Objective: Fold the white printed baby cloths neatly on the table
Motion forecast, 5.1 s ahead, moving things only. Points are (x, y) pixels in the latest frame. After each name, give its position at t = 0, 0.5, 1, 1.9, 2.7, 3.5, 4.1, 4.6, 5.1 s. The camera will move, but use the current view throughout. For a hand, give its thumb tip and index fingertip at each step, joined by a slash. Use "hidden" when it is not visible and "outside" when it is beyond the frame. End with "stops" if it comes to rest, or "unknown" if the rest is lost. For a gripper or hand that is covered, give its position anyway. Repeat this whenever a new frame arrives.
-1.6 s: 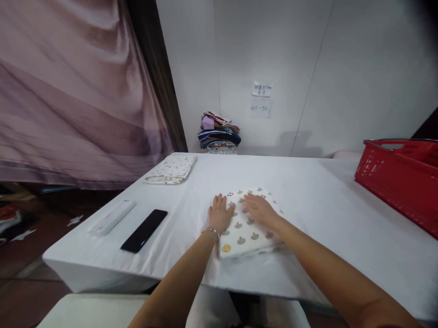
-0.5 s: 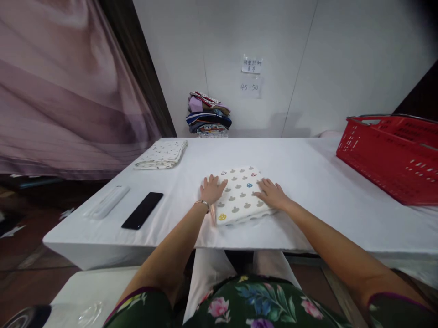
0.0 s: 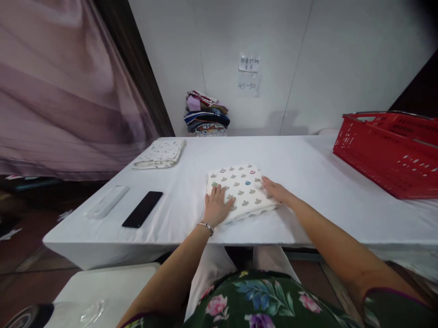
white cloth with grey bunny print: (241, 191) (239, 189) (239, 189) (242, 191) (241, 193) (241, 193) (241, 193) (244, 192) (250, 196)
left hand: (232, 197)/(225, 187) (230, 218)/(231, 206) (227, 211)/(229, 203) (225, 220)/(225, 207) (230, 186)/(220, 178) (228, 178)/(217, 173) (209, 186)/(204, 185) (220, 198)/(212, 197) (227, 201)/(214, 195)
right hand: (263, 184)/(262, 179) (275, 205)/(272, 191) (276, 200)/(272, 193) (279, 204)/(275, 193) (236, 183)/(236, 174) (233, 179)/(235, 171) (267, 179)/(269, 176) (266, 188)/(269, 185) (276, 194)/(280, 189)

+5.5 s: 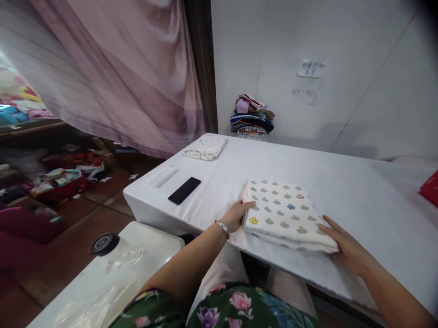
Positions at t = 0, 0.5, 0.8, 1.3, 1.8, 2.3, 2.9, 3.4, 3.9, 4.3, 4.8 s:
white cloth with grey bunny print: (284, 211) (295, 193) (284, 164) (269, 188) (270, 187) (267, 188) (267, 183) (264, 186) stops
left hand: (256, 203)/(255, 201) (262, 170)/(265, 174) (258, 157)/(258, 157) (238, 176)/(239, 179) (234, 195)/(233, 187) (230, 197)/(234, 184) (241, 187)/(244, 183) (236, 191)/(241, 185) (234, 192)/(238, 186) (237, 188)/(237, 185) (234, 190)/(237, 185)
right hand: (319, 222)/(321, 215) (329, 203)/(328, 192) (308, 185)/(316, 175) (293, 203)/(296, 195) (242, 192)/(241, 185) (241, 191)/(238, 189) (251, 191)/(245, 188) (250, 170)/(251, 164) (255, 166)/(252, 159) (252, 163)/(249, 161) (250, 164)/(247, 165)

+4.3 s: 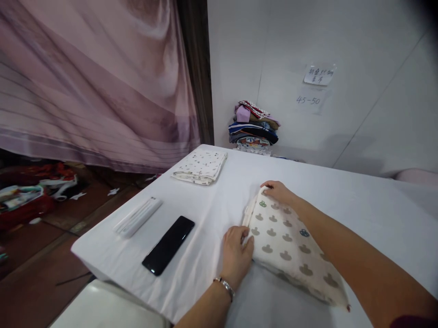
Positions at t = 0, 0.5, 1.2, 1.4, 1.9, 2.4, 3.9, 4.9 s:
left hand: (250, 240)/(250, 235) (246, 243)/(249, 233) (250, 237)/(248, 240) (246, 237)/(245, 240) (249, 239)/(248, 239) (246, 235)/(244, 226) (247, 231)/(249, 232) (246, 229)/(247, 231)
right hand: (265, 193)/(260, 189) (261, 194)/(257, 193) (260, 204)/(258, 207) (257, 205)/(252, 208) (257, 205)/(255, 209) (255, 205)/(250, 208) (255, 209)/(246, 202) (315, 235)/(314, 221)

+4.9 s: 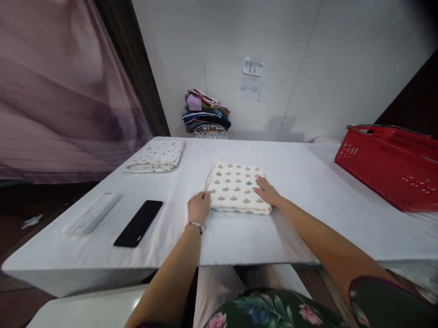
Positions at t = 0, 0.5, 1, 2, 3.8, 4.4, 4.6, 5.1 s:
white cloth with grey bunny print: (239, 188) (240, 189) (245, 190) (252, 195) stops
left hand: (208, 194)/(210, 197) (207, 193)/(210, 197) (214, 200)/(215, 204) (232, 188)/(224, 181) (218, 174)/(216, 175) (235, 182)/(227, 175) (235, 180)/(227, 173) (224, 201)/(215, 196)
right hand: (255, 183)/(256, 177) (261, 210)/(263, 193) (276, 202)/(272, 194) (282, 212)/(277, 200) unknown

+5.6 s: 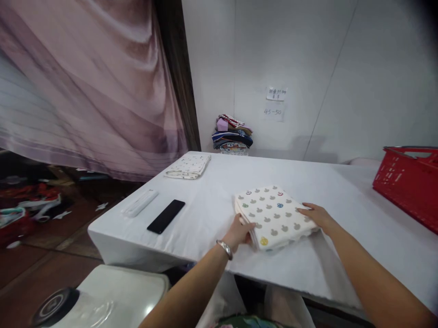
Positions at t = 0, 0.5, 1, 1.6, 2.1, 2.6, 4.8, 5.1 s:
left hand: (256, 223)/(247, 215) (247, 218)/(238, 214) (246, 210)/(250, 214) (244, 218)/(244, 210) (245, 213)/(241, 207) (247, 200)/(241, 197) (256, 196)/(254, 198) (254, 193)/(252, 189)
right hand: (298, 208)/(301, 204) (291, 227)/(286, 213) (275, 253)/(269, 232) (284, 236)/(282, 229) (275, 258)/(269, 242) (274, 260)/(267, 245) (274, 256)/(266, 237) (282, 253)/(272, 234)

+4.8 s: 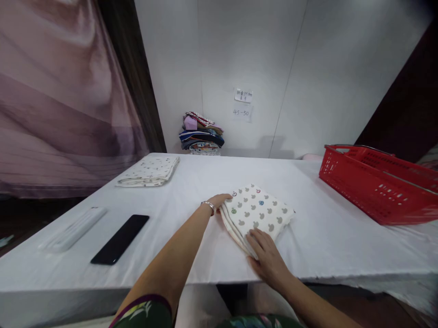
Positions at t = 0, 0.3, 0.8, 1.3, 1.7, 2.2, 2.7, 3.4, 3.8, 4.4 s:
white cloth with grey bunny print: (257, 213) (257, 212) (238, 211) (241, 233) stops
left hand: (233, 198)/(230, 200) (231, 195)/(228, 191) (234, 153)/(231, 154) (249, 182)/(247, 186) (222, 213)/(221, 207) (227, 233)/(223, 222) (224, 228)/(221, 218) (218, 202)/(217, 205) (227, 206)/(226, 200) (246, 222)/(241, 210)
right hand: (254, 255)/(246, 237) (262, 250)/(251, 233) (272, 225)/(267, 205) unknown

